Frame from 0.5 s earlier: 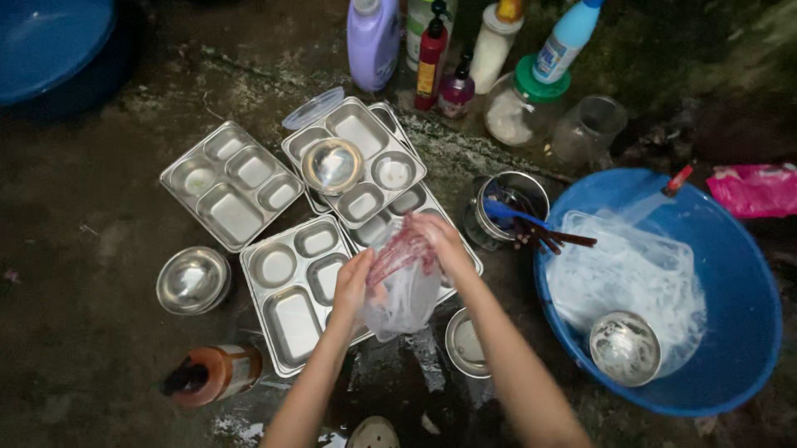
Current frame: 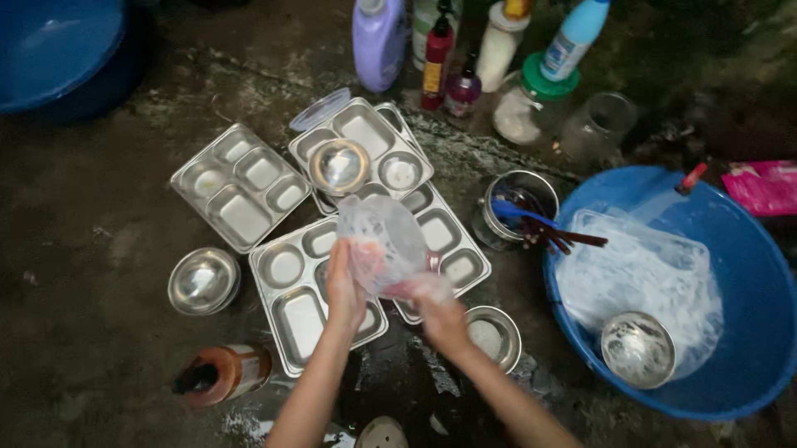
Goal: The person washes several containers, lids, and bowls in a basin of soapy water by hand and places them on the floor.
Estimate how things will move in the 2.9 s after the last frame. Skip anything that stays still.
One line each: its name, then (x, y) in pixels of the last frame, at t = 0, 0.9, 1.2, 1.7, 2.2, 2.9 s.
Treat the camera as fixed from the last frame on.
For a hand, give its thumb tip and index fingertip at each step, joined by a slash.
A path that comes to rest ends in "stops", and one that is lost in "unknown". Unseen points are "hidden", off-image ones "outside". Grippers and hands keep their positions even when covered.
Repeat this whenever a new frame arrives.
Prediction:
round translucent plastic container: (381, 245) (386, 250) (376, 223) (400, 256) (406, 206) outside
reddish mesh dishcloth: (417, 287) (439, 249) (410, 255) (449, 215) (426, 276) (748, 433)
left hand: (342, 245)/(356, 239) (332, 245)/(353, 232) (323, 244)/(344, 225) (334, 252)/(358, 255) (405, 264)/(400, 264) (726, 371)/(733, 372)
right hand: (414, 289)/(405, 282) (431, 242)/(431, 226) (402, 272)/(404, 244) (441, 212)/(429, 203) (437, 272)/(433, 259) (775, 407)/(723, 390)

